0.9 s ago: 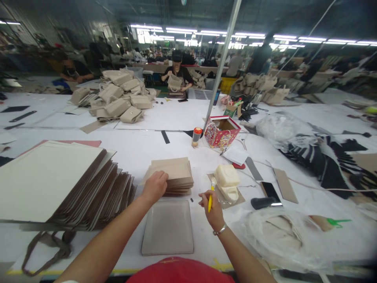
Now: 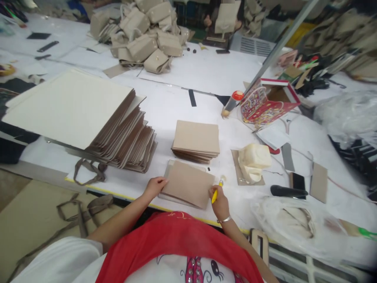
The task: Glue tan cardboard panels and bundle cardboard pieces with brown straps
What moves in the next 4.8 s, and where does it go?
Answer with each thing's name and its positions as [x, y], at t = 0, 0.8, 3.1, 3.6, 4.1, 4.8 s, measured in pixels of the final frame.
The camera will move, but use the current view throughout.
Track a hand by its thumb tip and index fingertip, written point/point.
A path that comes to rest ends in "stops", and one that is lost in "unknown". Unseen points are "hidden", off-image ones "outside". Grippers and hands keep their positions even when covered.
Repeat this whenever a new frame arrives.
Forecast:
yellow-handled glue brush: [217, 192] [210, 181] hidden [231, 190] [231, 189] [226, 194]
left hand: [168, 180]/[168, 183] [166, 177]/[164, 181] [171, 92]/[166, 87] [172, 108]/[170, 106] [172, 110]/[171, 107] [172, 115]/[169, 111]
right hand: [211, 190]/[213, 189] [202, 180]/[205, 178] unknown

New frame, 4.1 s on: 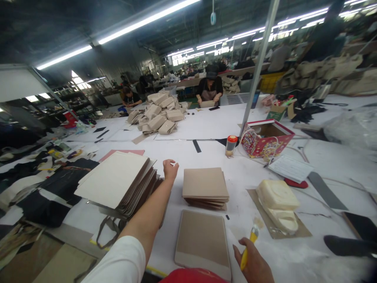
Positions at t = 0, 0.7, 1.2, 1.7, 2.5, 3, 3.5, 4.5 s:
yellow-handled glue brush: [250, 243] [247, 252] [265, 260] [295, 240] [227, 245] [303, 249] [298, 231] [252, 187]
grey rounded-corner panel: hidden hidden hidden hidden [191, 242] [195, 241] [200, 243] [194, 244]
right hand: [236, 247]/[240, 241] [235, 250]/[238, 245] [254, 252]/[258, 250] [277, 237]/[278, 230] [217, 247]/[220, 240] [294, 245]/[289, 240] [291, 230]/[287, 228] [246, 184]/[246, 186]

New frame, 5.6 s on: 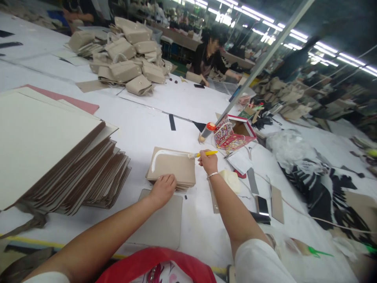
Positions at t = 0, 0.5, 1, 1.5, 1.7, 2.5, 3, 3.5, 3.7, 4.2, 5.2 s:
yellow-handled glue brush: [203, 154] [223, 191] [204, 202] [202, 219] [208, 225] [185, 217] [183, 216] [185, 215] [183, 213] [183, 212] [193, 216]
tan cardboard panel: [173, 166] [173, 168] [176, 172] [167, 198] [172, 209] [158, 212] [156, 211] [157, 212] stops
left hand: [174, 187]/[176, 180] [174, 185]/[174, 179] [164, 189]/[162, 183] [159, 215]/[156, 203] [139, 210]/[141, 206] [131, 221]/[128, 229] [133, 220]/[128, 228] [134, 220]/[128, 228] [133, 220]/[128, 228] [133, 220]/[128, 225] [138, 218]/[135, 215]
right hand: [202, 152]/[200, 155] [220, 186]/[217, 185] [196, 199]/[198, 195] [193, 216]/[199, 214] [195, 225]/[201, 222] [178, 215]/[181, 215] [179, 215]/[181, 213] [180, 215]/[181, 212] [180, 215]/[181, 212] [178, 215]/[180, 211] [185, 214]/[190, 209]

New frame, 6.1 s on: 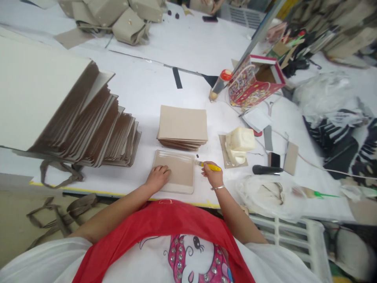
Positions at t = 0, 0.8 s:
yellow-handled glue brush: [208, 165] [215, 177]
left hand: [167, 179]/[170, 173] [192, 177]/[185, 162]
right hand: [205, 163]/[204, 163] [209, 179]/[209, 174]

